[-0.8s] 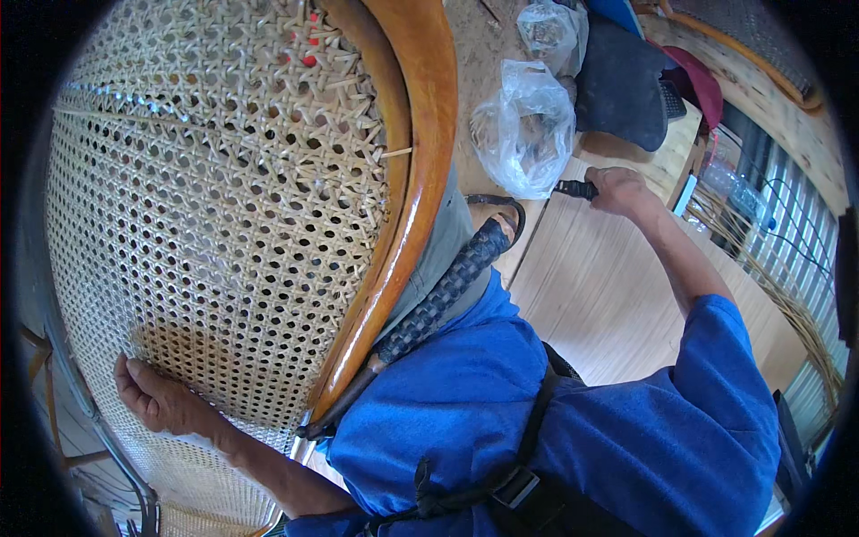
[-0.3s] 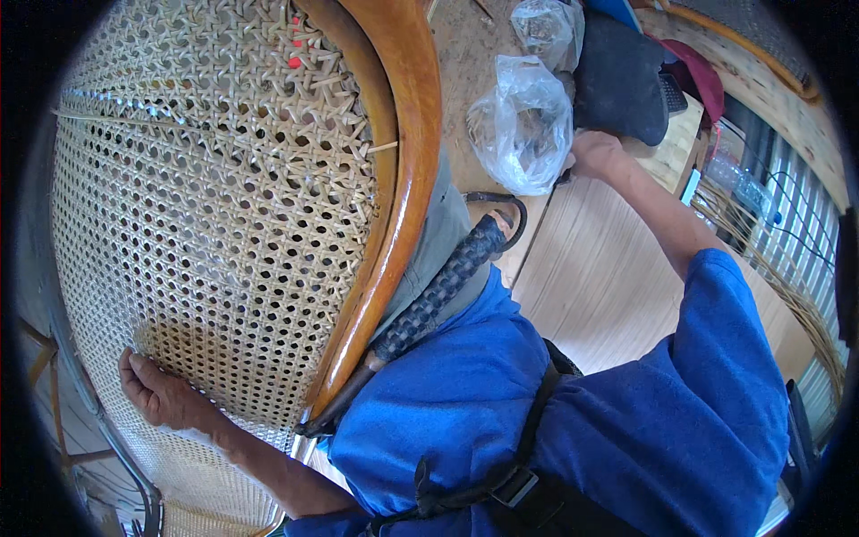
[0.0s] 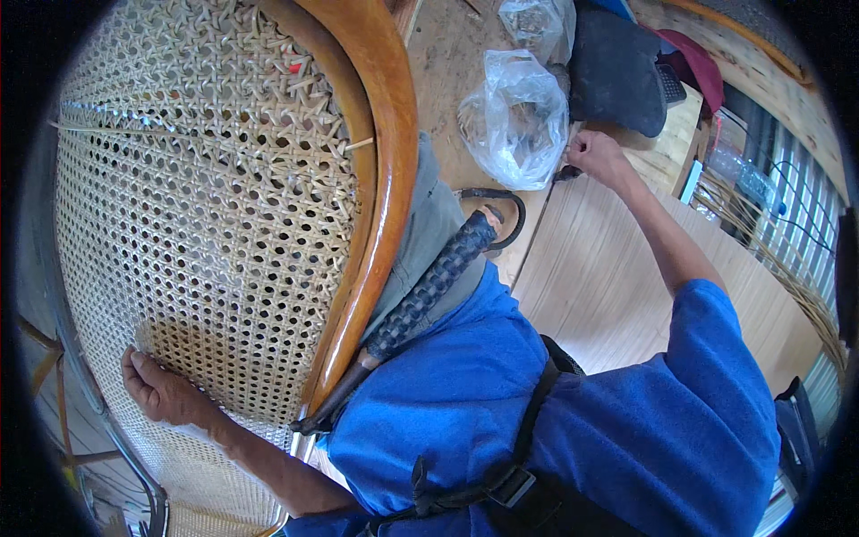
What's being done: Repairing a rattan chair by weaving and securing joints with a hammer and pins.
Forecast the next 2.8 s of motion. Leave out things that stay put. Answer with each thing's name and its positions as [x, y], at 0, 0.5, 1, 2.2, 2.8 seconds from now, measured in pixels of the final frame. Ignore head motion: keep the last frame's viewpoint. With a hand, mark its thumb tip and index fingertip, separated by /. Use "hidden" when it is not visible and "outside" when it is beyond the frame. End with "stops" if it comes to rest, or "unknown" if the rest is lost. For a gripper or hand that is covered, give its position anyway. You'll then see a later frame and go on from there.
small knife with black wrapped handle: [566, 172] [561, 169] [571, 175] outside outside
right hand: [567, 157]/[580, 157] [555, 157]/[557, 150] [577, 133]/[584, 126] [549, 13]/[554, 28] [566, 4]/outside

